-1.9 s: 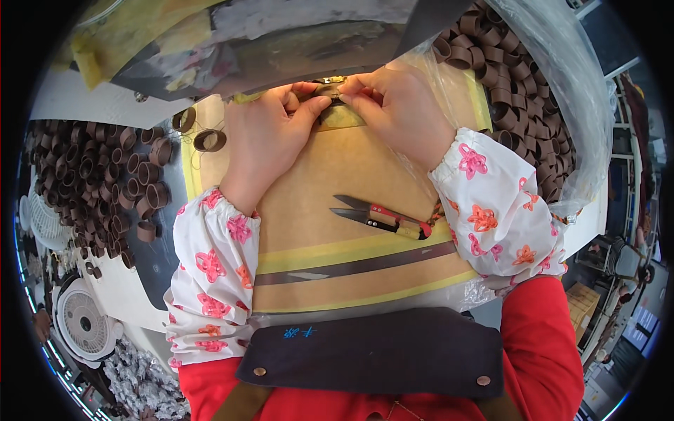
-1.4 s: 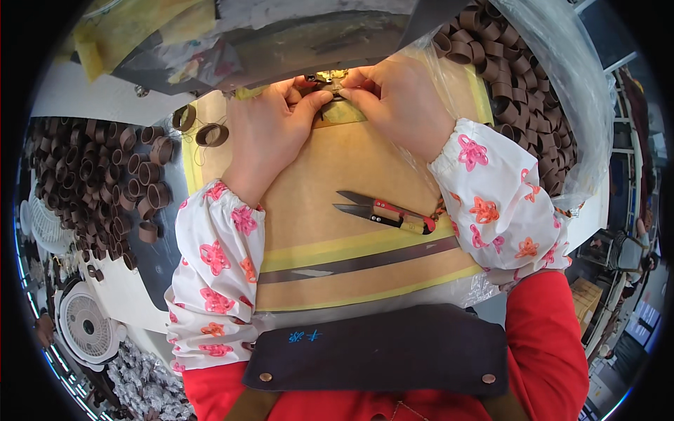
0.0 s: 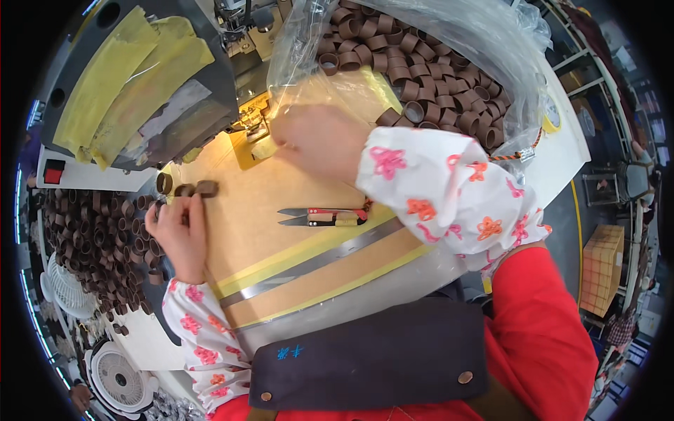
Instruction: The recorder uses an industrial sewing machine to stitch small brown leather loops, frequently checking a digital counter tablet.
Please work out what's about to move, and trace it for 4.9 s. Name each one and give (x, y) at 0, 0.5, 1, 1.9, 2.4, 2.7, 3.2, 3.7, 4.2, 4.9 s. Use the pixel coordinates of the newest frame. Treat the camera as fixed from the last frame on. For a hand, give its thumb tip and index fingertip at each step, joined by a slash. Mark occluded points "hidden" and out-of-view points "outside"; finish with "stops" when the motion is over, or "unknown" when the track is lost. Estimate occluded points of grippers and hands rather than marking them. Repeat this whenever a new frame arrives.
brown leather loop: (330, 63) (321, 65) (272, 143) (267, 149) (267, 143) (263, 134) (267, 133) (266, 132) (256, 135) (252, 151)
left hand: (196, 199)/(193, 207) (244, 155)/(236, 136) (246, 156)/(244, 144) (256, 156)/(249, 154) (261, 152)/(251, 145) (258, 140)/(250, 137) (259, 139)/(250, 139) (257, 139)/(248, 139) (255, 141)/(243, 148) (241, 155)/(244, 158)
right hand: (283, 151)/(285, 138) (325, 70)/(320, 62) (281, 140)/(274, 131) (274, 152)/(268, 139) (279, 143)/(273, 135) (274, 130)/(274, 125) (269, 129)/(275, 121) (264, 127)/(273, 121) (270, 135)/(273, 129) (269, 159)/(266, 155)

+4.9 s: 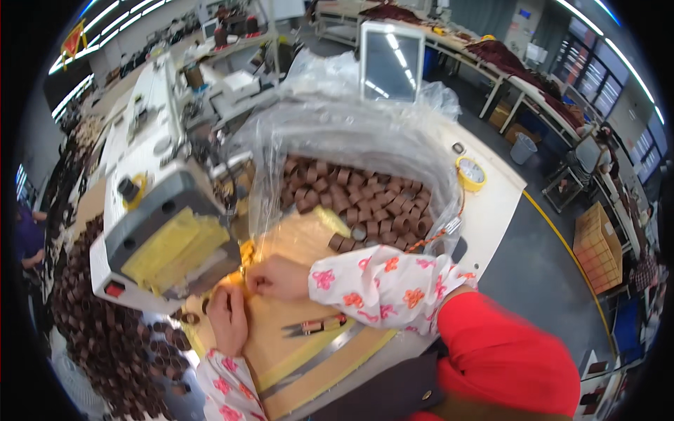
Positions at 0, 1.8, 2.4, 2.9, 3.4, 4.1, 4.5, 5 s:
brown leather loop: (242, 286) (246, 274) (249, 271) (206, 306) stops
brown leather loop: hidden hidden hidden (286, 200) (291, 208) (254, 275) (249, 281) (247, 273)
left hand: (237, 290)/(239, 293) (244, 278)/(237, 277) (245, 278)/(237, 280) (216, 318)/(213, 324) (240, 296)/(226, 277) (254, 289)/(243, 286) (252, 289)/(241, 283) (249, 278)/(240, 278)
right hand: (258, 291)/(255, 289) (257, 265)/(257, 262) (256, 269)/(259, 264) (256, 287)/(255, 280) (293, 205)/(292, 200) (263, 272)/(272, 268) (264, 279)/(261, 275) (257, 270)/(255, 266)

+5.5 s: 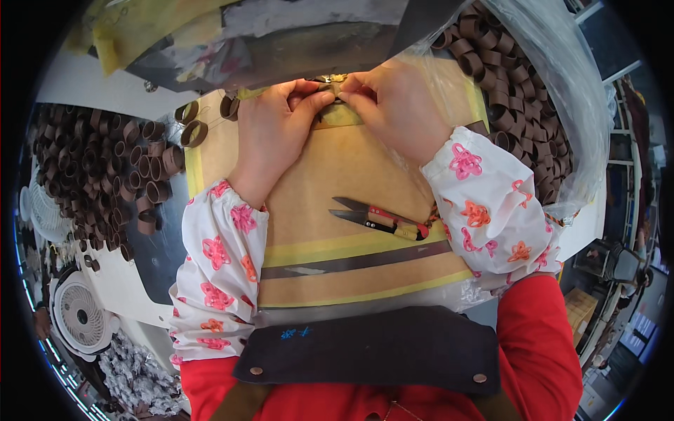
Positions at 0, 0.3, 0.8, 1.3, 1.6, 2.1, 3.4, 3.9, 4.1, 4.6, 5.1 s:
brown leather loop: (331, 91) (330, 90) (327, 93) (323, 109) (333, 120) (342, 123) (330, 94) (333, 94) (324, 91) (231, 108) (231, 108)
brown leather loop: (452, 64) (452, 64) (452, 64) (452, 64) (452, 64) (452, 64) (452, 64) (452, 64) (452, 64) (442, 65) (331, 111)
brown leather loop: (194, 134) (194, 134) (194, 134) (194, 134) (194, 134) (194, 134) (194, 134) (194, 134) (194, 134) (182, 172) (196, 153)
left hand: (326, 94)/(311, 91) (327, 94)/(312, 91) (324, 95)/(308, 95) (316, 119)/(300, 112) (335, 136)/(323, 131) (311, 112)/(311, 106) (321, 97)/(307, 94) (322, 97)/(308, 90) (320, 96)/(299, 95) (204, 152)/(201, 160) (310, 101)/(301, 82)
right hand: (346, 94)/(349, 85) (346, 92)/(351, 85) (342, 95)/(351, 89) (333, 116)/(342, 107) (338, 120)/(338, 111) (343, 138)/(334, 124) (347, 96)/(358, 92) (345, 94)/(356, 91) (341, 94)/(351, 85) (450, 70)/(443, 62) (336, 120)/(332, 107)

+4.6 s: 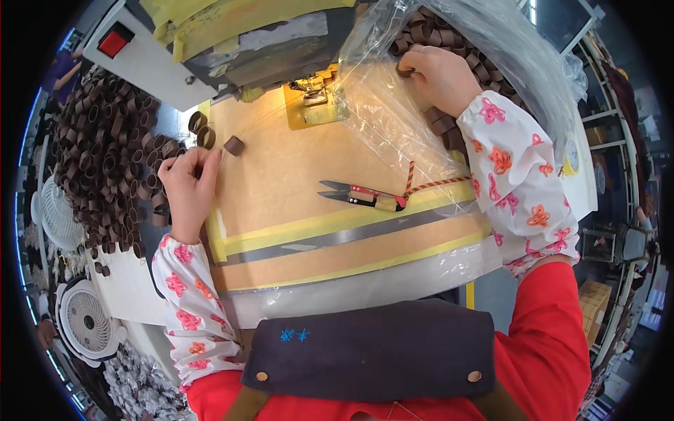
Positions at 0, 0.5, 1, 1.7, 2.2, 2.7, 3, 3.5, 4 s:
brown leather loop: (405, 68) (316, 114) (320, 106) (320, 111) (316, 99) (317, 99) (318, 99) (317, 98) (326, 118)
brown leather loop: (197, 168) (210, 152) stops
left hand: (215, 154)/(212, 161) (301, 110)/(293, 96) (316, 116)/(306, 108) (318, 120)/(304, 114) (315, 105)/(300, 106) (316, 104)/(301, 104) (317, 103)/(302, 101) (316, 101)/(303, 101) (329, 134)/(318, 132)
right hand: (413, 71)/(406, 66) (321, 122)/(318, 112) (334, 116)/(335, 107) (334, 118)/(337, 113) (326, 100)/(332, 96) (330, 99)/(337, 95) (328, 100)/(334, 94) (328, 99)/(334, 93) (327, 126)/(327, 116)

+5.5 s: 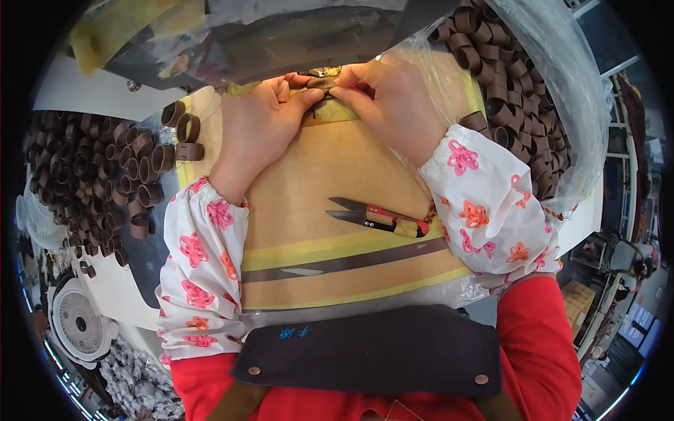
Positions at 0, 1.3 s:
brown leather loop: (322, 86) (307, 90)
left hand: (317, 89)/(282, 109) (296, 110)/(281, 116)
right hand: (338, 90)/(345, 83) (323, 110)/(336, 94)

